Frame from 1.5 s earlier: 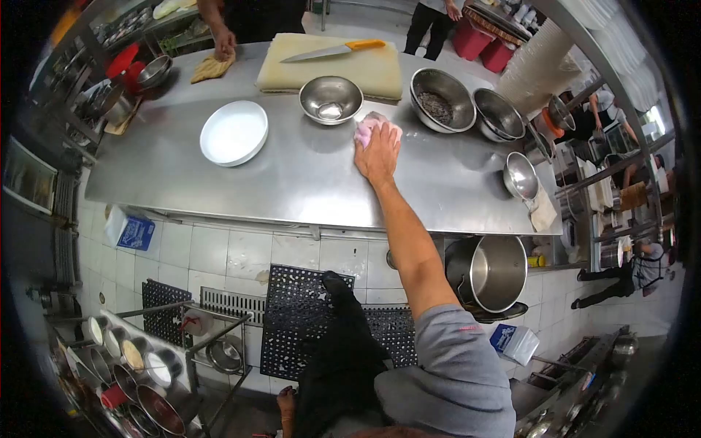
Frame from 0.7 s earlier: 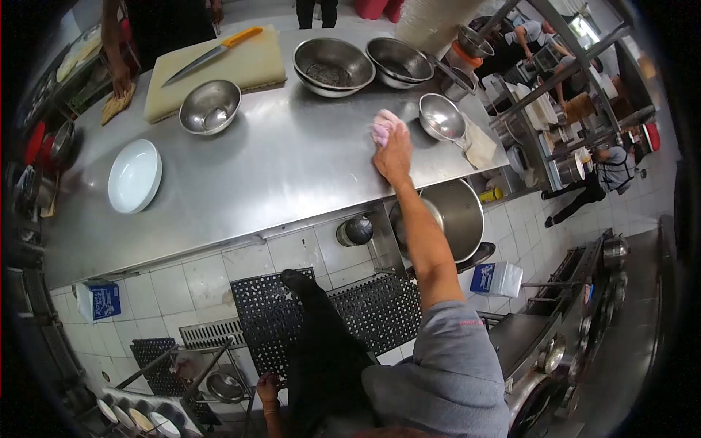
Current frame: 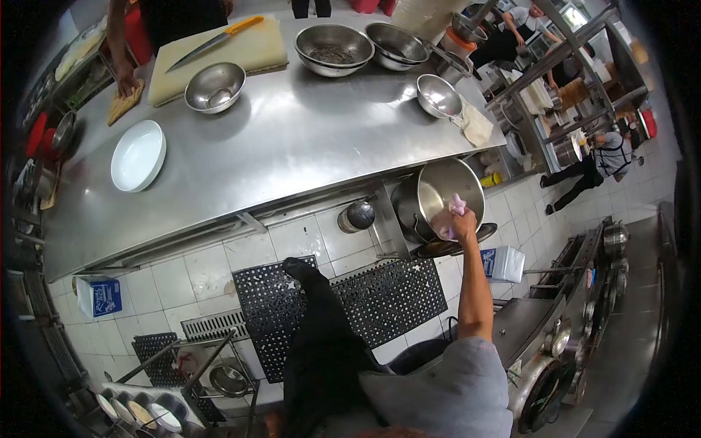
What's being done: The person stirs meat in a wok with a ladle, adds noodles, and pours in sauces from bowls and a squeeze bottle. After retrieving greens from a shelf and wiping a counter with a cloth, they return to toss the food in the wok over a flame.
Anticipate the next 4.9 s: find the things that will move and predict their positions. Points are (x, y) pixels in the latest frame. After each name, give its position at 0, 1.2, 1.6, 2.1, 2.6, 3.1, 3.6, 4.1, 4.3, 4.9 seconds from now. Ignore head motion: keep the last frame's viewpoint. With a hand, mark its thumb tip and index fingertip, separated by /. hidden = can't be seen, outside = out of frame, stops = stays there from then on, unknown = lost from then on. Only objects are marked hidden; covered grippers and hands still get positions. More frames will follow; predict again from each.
pink cloth: (457, 208) (330, 169) (337, 127) hidden hidden hidden hidden hidden hidden hidden
left hand: (281, 408)/(275, 406) (274, 381)/(275, 378) (308, 372)/(309, 367) (367, 361)/(370, 355) (356, 382)/(355, 377) outside outside outside outside outside
right hand: (452, 209)/(457, 207) (355, 165)/(344, 150) (247, 218)/(228, 193) (261, 392)/(253, 394) outside outside outside outside outside outside

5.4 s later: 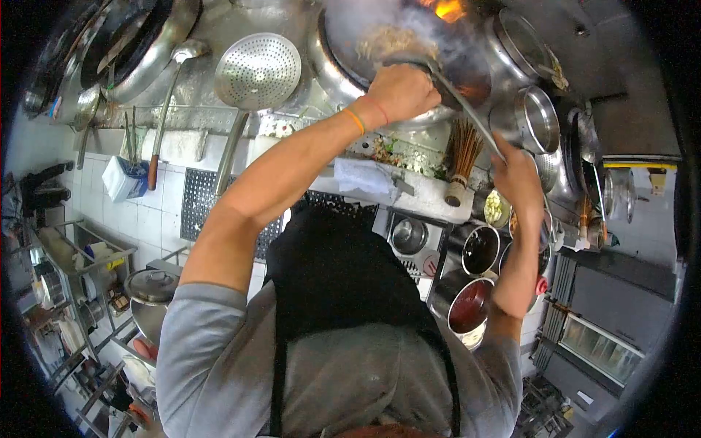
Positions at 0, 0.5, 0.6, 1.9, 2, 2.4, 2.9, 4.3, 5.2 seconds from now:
long-handled steel ladle: (460, 102) (460, 98) (466, 102) (455, 87) (448, 80) (445, 74) (455, 83) (463, 87) (466, 88)
left hand: (432, 95)/(415, 101) (436, 91)/(419, 97) (440, 89)/(420, 95) (423, 104)/(404, 113) (424, 98)/(405, 107) (421, 109)/(402, 116) (417, 110)/(401, 118) (424, 106)/(408, 109) (430, 102)/(412, 106)
right hand: (496, 160)/(496, 134) (499, 152)/(496, 129) (498, 148)/(495, 127) (484, 136)/(484, 112) (477, 132)/(477, 110) (473, 129)/(476, 106) (481, 136)/(482, 114) (506, 145)/(497, 111) (494, 135)/(491, 111)

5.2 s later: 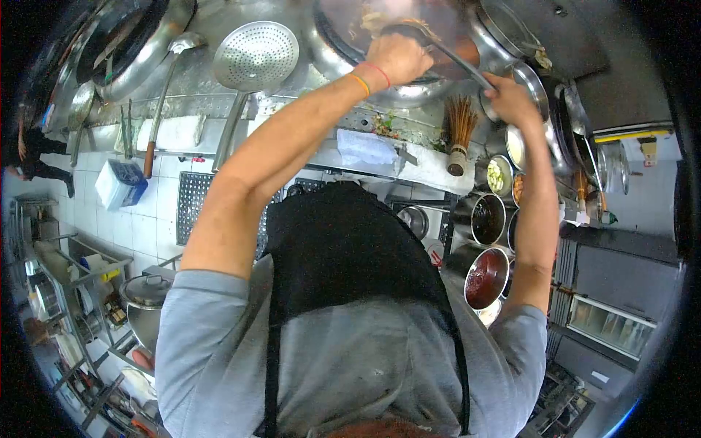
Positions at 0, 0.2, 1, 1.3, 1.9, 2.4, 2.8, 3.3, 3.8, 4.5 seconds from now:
long-handled steel ladle: (457, 59) (460, 61) (443, 54) (447, 60) (445, 61) (441, 51) (447, 58) (445, 53) (443, 45) (465, 39)
left hand: (427, 65)/(410, 72) (426, 77)/(409, 81) (424, 64)/(407, 73) (424, 70)/(408, 80) (423, 67)/(408, 73) (422, 72)/(406, 78) (427, 61)/(409, 69) (418, 65)/(401, 76) (413, 77)/(397, 85) (411, 58)/(396, 68)
right hand: (489, 96)/(483, 76) (495, 101)/(490, 80) (476, 97)/(474, 75) (482, 102)/(478, 80) (482, 105)/(479, 84) (476, 95)/(475, 77) (482, 96)/(479, 77) (476, 94)/(475, 73) (473, 91)/(472, 69) (475, 98)/(482, 81)

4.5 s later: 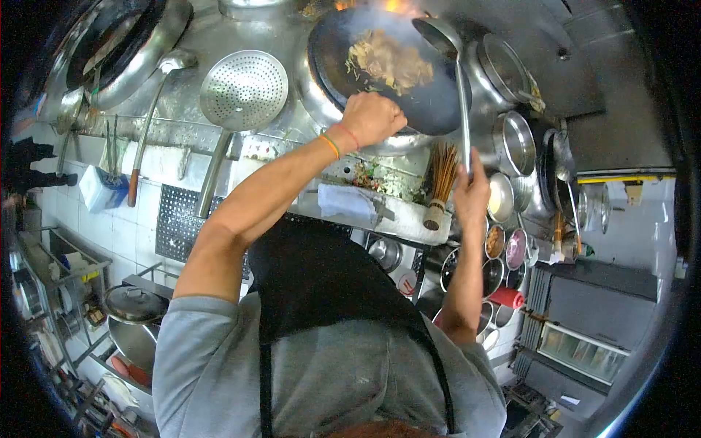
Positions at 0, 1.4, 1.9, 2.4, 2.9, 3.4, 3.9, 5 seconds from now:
long-handled steel ladle: (462, 101) (458, 113) (443, 130) (440, 127) (442, 129) (431, 111) (428, 102) (410, 72)
black wok: (391, 70) (398, 86) (396, 89) (390, 90) (391, 95) (392, 87) (394, 83) (380, 62)
left hand: (402, 120)/(385, 128) (418, 141)/(395, 146) (408, 152)/(387, 157) (404, 154)/(385, 159) (408, 152)/(390, 157) (404, 148)/(385, 153) (404, 143)/(386, 147) (402, 121)/(382, 123)
right hand: (460, 165)/(471, 147) (487, 179)/(487, 151) (479, 200)/(478, 171) (470, 190)/(470, 161) (470, 185)/(471, 158) (455, 173)/(458, 145) (448, 160)/(452, 133) (427, 116)/(431, 91)

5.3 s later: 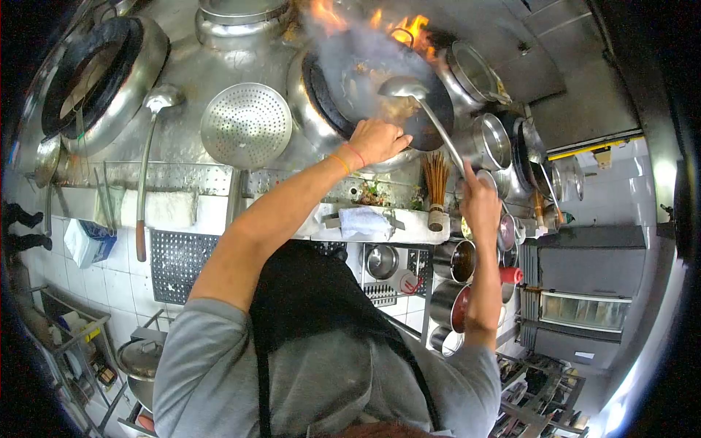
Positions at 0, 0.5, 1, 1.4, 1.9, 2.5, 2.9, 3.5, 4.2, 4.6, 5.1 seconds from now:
long-handled steel ladle: (438, 128) (441, 173) (428, 139) (425, 138) (431, 152) (443, 133) (431, 127) (402, 123) (452, 190) (435, 143) (435, 131)
black wok: (381, 90) (377, 105) (381, 101) (381, 101) (384, 104) (378, 90) (384, 85) (383, 87) (386, 111) (380, 114) (386, 101)
left hand: (410, 141)/(390, 147) (424, 158)/(406, 162) (413, 153)/(395, 158) (411, 150)/(392, 155) (411, 145)/(395, 151) (393, 148)/(379, 153) (379, 156)/(388, 135) (399, 145)/(387, 136) (421, 166)/(407, 167) (396, 183)/(382, 188) (390, 169)/(376, 173)
right hand: (468, 189)/(466, 162) (464, 218)/(463, 189) (453, 189)/(452, 165) (448, 188)/(448, 163) (459, 204)/(458, 177) (443, 197)/(454, 178) (417, 156)/(431, 147) (417, 158)/(415, 136) (485, 246)/(486, 220) (462, 201)/(464, 177) (446, 187)/(454, 168)

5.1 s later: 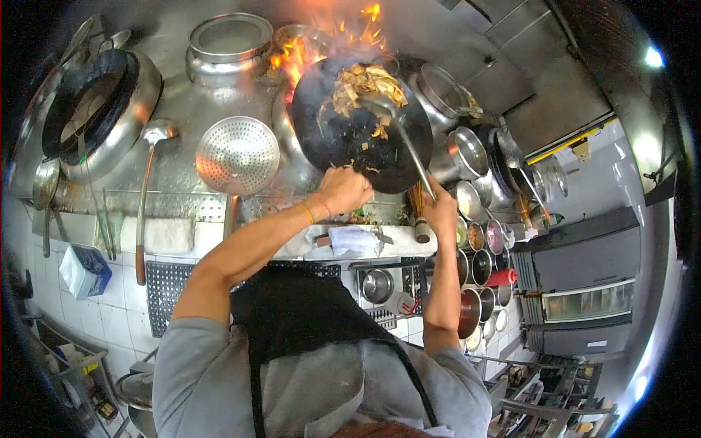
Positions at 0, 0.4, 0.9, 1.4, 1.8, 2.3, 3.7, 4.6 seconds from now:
long-handled steel ladle: (409, 146) (401, 163) (414, 159) (470, 173) (486, 172) (487, 158) (409, 152) (400, 139)
black wok: (361, 123) (362, 114) (367, 113) (383, 131) (390, 130) (366, 119) (369, 130) (371, 117)
left hand: (371, 184)/(359, 190) (383, 156)/(367, 164) (374, 157)/(362, 165) (397, 170)/(384, 178) (415, 156)/(402, 164) (387, 164)/(376, 171) (390, 173)/(376, 179) (363, 184)/(367, 162)
right hand: (426, 195)/(431, 177) (398, 222)/(407, 204) (405, 221)/(414, 205) (453, 202)/(463, 192) (492, 171)/(493, 174) (488, 186)/(490, 173) (439, 183)/(434, 168) (403, 151)/(402, 155)

